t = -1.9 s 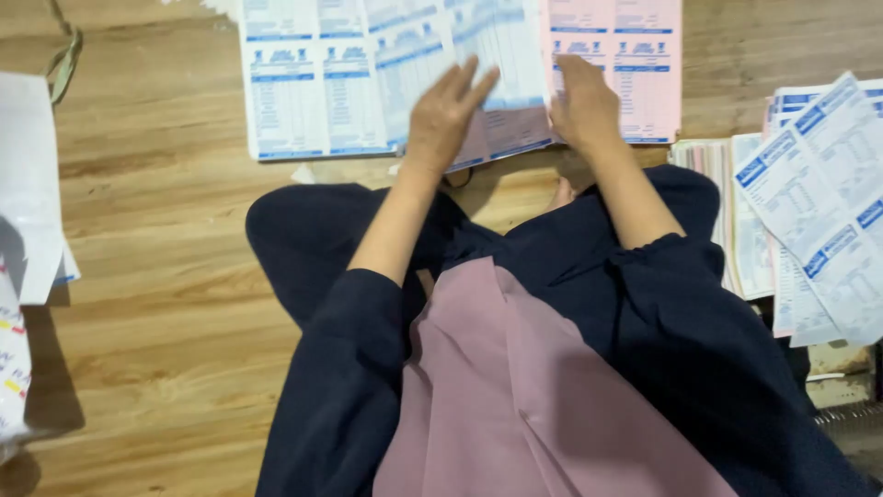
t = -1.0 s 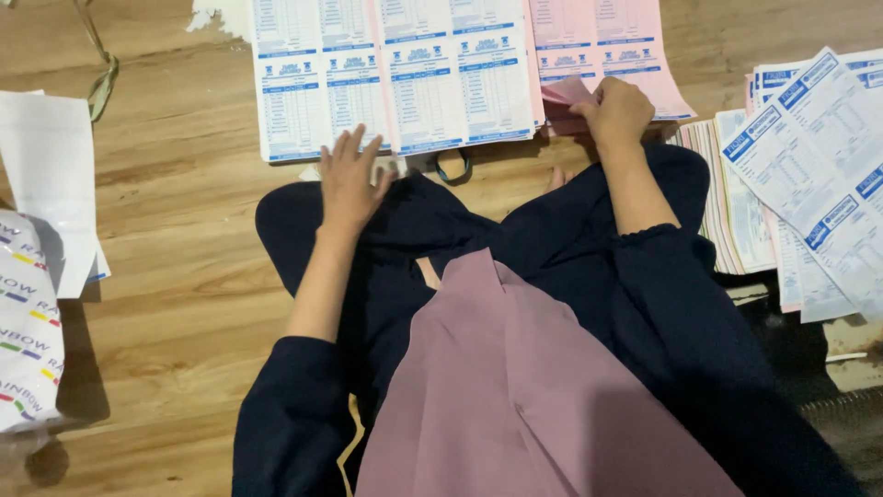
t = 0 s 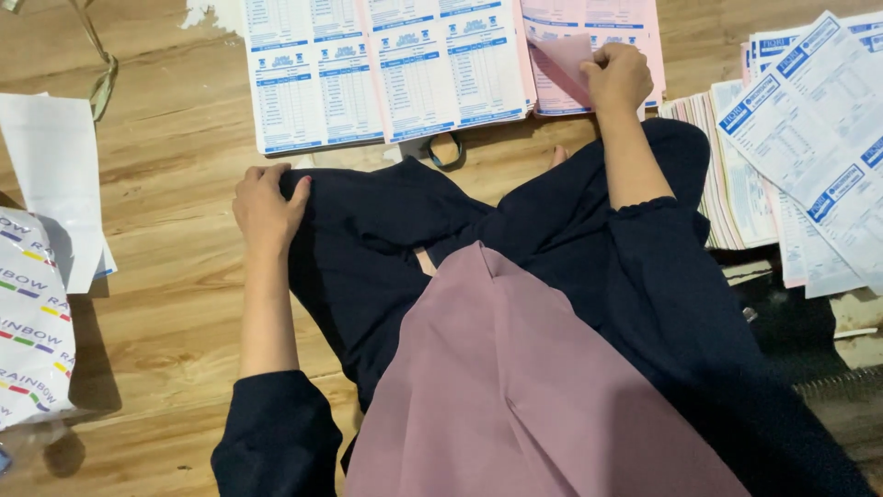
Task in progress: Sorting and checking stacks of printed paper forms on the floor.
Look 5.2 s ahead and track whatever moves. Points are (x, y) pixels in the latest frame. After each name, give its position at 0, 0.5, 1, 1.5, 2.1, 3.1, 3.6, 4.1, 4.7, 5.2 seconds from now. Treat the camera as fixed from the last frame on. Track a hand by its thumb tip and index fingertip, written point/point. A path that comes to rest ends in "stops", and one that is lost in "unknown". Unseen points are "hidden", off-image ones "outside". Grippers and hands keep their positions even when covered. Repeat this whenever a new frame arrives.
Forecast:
pink printed form sheet: (588, 28) outside outside (409, 6) outside outside hidden hidden hidden hidden
white printed form sheet: (312, 48) (312, 48) (300, 47) (306, 58) outside (474, 19) (462, 45) (424, 61) hidden hidden
pink printed form sheet: hidden hidden (576, 10) (576, 10) (576, 10) (589, 20) (598, 23) outside (426, 25) (418, 25)
white printed form sheet: hidden hidden hidden hidden (309, 55) (309, 55) (309, 55) (309, 55) (308, 77) (308, 81)
left hand: (304, 179)/(286, 166) (321, 146)/(318, 96) (316, 131)/(327, 131) (326, 141)/(327, 139) outside (484, 60)/(504, 36) (465, 98)/(460, 69) (328, 136)/(330, 95) (325, 132)/(329, 133) (335, 137)/(334, 138)
right hand: (585, 65)/(592, 69) (602, 39)/(612, 47) (423, 17)/(411, 10) (406, 118)/(408, 100) (562, 91)/(559, 91) (586, 49)/(595, 51) (626, 3)/(635, 11) (435, 28)/(415, 25) (423, 108)/(422, 82) (517, 47)/(539, 19)

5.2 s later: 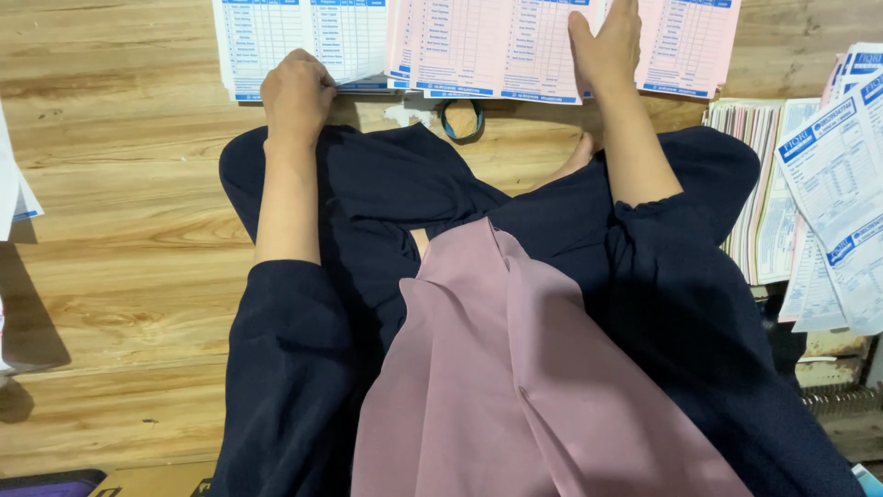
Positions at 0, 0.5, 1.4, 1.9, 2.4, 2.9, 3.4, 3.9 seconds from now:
white printed form sheet: (304, 28) (307, 25) hidden hidden (477, 22) outside stops
pink printed form sheet: (673, 34) (673, 34) (659, 33) (664, 30) (664, 23) outside outside outside
white printed form sheet: hidden hidden (303, 35) (303, 35) (303, 35) (303, 35) (303, 35) outside
right hand: (576, 14)/outside outside (627, 76)/(630, 65) (636, 69)/(636, 68) (636, 72)/(635, 72) (650, 65)/(639, 72) (655, 75)/(674, 66) outside

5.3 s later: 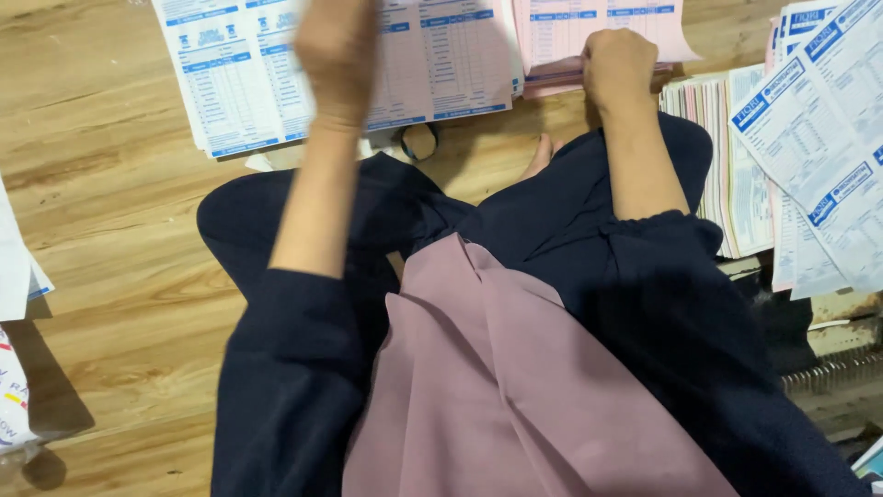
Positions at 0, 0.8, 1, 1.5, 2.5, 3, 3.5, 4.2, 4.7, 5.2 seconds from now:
white printed form sheet: (324, 7) (405, 47) (405, 47) (405, 47) hidden hidden hidden hidden hidden hidden
pink printed form sheet: (600, 21) (600, 14) (601, 6) (457, 3) (427, 12) (433, 12) outside outside stops
stack of interleaved pink and white forms: (430, 55) (430, 55) (430, 55) (430, 55) outside outside outside outside outside outside
left hand: outside (400, 96)/(385, 54) (298, 110)/(268, 61) (280, 142)/(252, 98) outside (442, 26)/outside (444, 88)/outside (429, 110)/outside (404, 40)/outside (404, 9)/outside
right hand: (586, 58)/(586, 62) (578, 51)/(600, 61) (599, 35)/(613, 43) (409, 25)/(386, 22) outside outside unknown

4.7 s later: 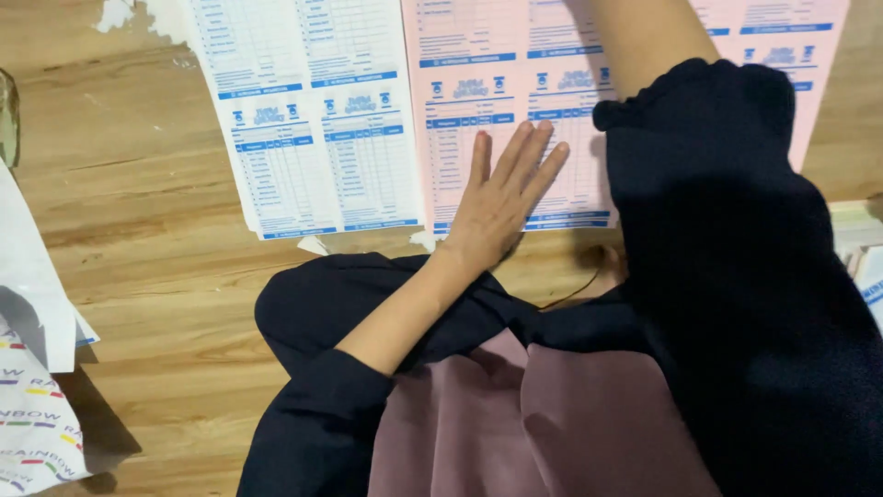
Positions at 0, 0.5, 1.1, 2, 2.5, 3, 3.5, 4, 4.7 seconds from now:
white printed form sheet: (306, 86) (306, 86) (306, 86) (306, 86) (313, 105) (290, 121) (514, 100) (507, 118) hidden
pink printed form sheet: (773, 41) (773, 41) (773, 41) (773, 41) (714, 92) (714, 107) (735, 107) (666, 134) (528, 142)
stack of interleaved pink and white forms: (513, 80) (528, 119) (529, 233) stops
left hand: (503, 197)/(565, 146) (526, 223)/(444, 146) (506, 318)/(497, 280) (322, 250)/(320, 203) (339, 258)/(328, 230) (262, 268)/(272, 254) (506, 214)/(559, 226) (543, 274)/(544, 233) (320, 236)/(331, 220)

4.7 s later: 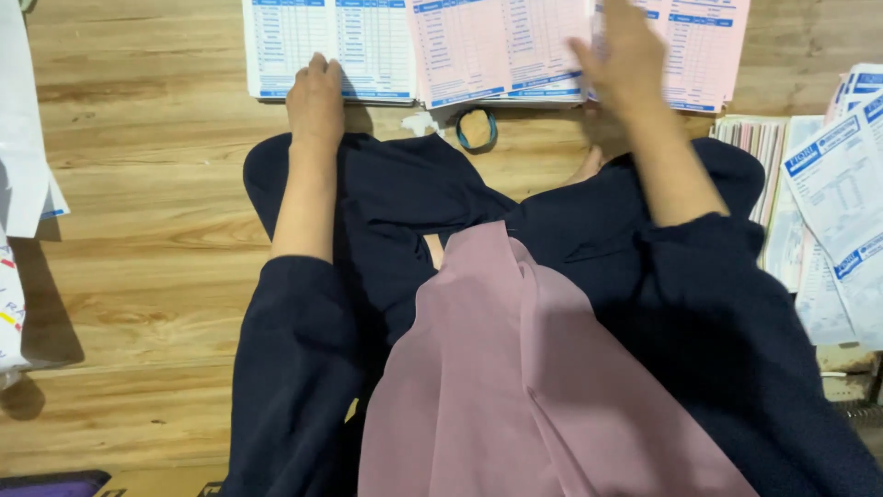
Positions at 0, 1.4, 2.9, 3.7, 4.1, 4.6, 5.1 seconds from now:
white printed form sheet: (331, 30) outside hidden hidden hidden hidden hidden
pink printed form sheet: (683, 39) (772, 55) (532, 5) (532, 5) hidden hidden hidden
white printed form sheet: hidden outside outside (446, 4) (513, 18) hidden hidden
pink printed form sheet: hidden (648, 64) outside (688, 40) (704, 46) (513, 2) (510, 8)
white printed form sheet: hidden hidden hidden (362, 5) (362, 5) (362, 5) (324, 7)
pink printed form sheet: hidden hidden hidden (684, 47) (684, 47) (684, 47) outside
left hand: (318, 101)/(331, 80) (486, 0)/outside (313, 89)/(318, 93) outside (484, 87)/(527, 57) (395, 84)/(399, 59) (305, 101)/(318, 97)
right hand: (570, 41)/outside (766, 38)/(777, 21) (654, 98)/(654, 95) (671, 57)/(688, 71) (743, 15)/(720, 23) (483, 72)/(471, 33) (589, 115)/(636, 35)

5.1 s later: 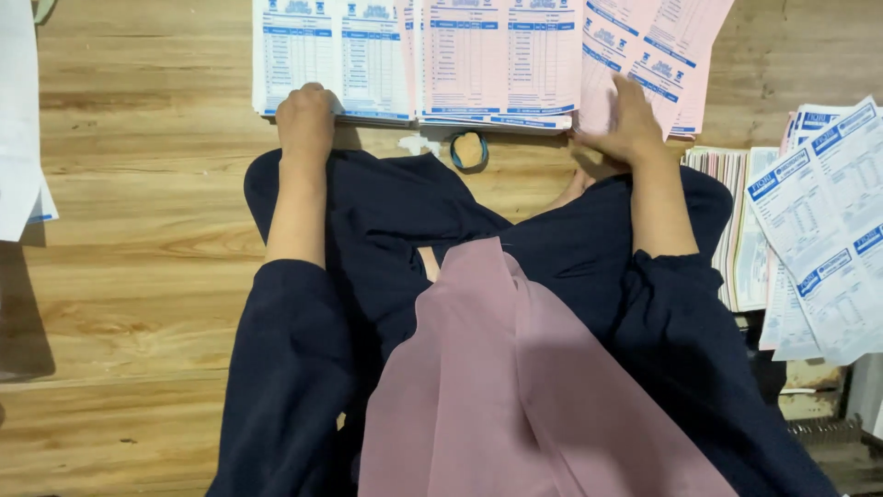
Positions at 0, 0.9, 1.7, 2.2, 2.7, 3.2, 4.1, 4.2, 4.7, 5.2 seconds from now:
white printed form sheet: (335, 34) outside (510, 51) (514, 44) (514, 44) hidden hidden hidden hidden hidden
pink printed form sheet: (648, 41) (637, 75) (634, 75) (694, 84) (488, 9) (480, 14) (480, 14) (480, 14) hidden hidden
white printed form sheet: hidden (336, 22) (336, 22) (336, 22) (336, 22) (328, 3) outside outside outside hidden
pink printed form sheet: hidden hidden hidden (664, 58) (664, 58) (664, 58) (675, 46) (681, 44) (781, 30) outside
left hand: (309, 119)/(322, 117) (172, 49)/(191, 74) (467, 113)/(508, 95) (487, 110)/(489, 60) (314, 105)/(324, 101) (315, 112)/(325, 110) outside outside (480, 100)/(513, 85) (383, 107)/(395, 86)
right hand: (574, 141)/(615, 73) (620, 92)/(619, 87) (632, 74)/(637, 94) (708, 97)/(714, 94) (508, 57)/(470, 36) (519, 89)/(546, 36) (625, 89)/(634, 98) (630, 95)/(645, 80) (698, 71)/(712, 49) (480, 92)/(468, 71)

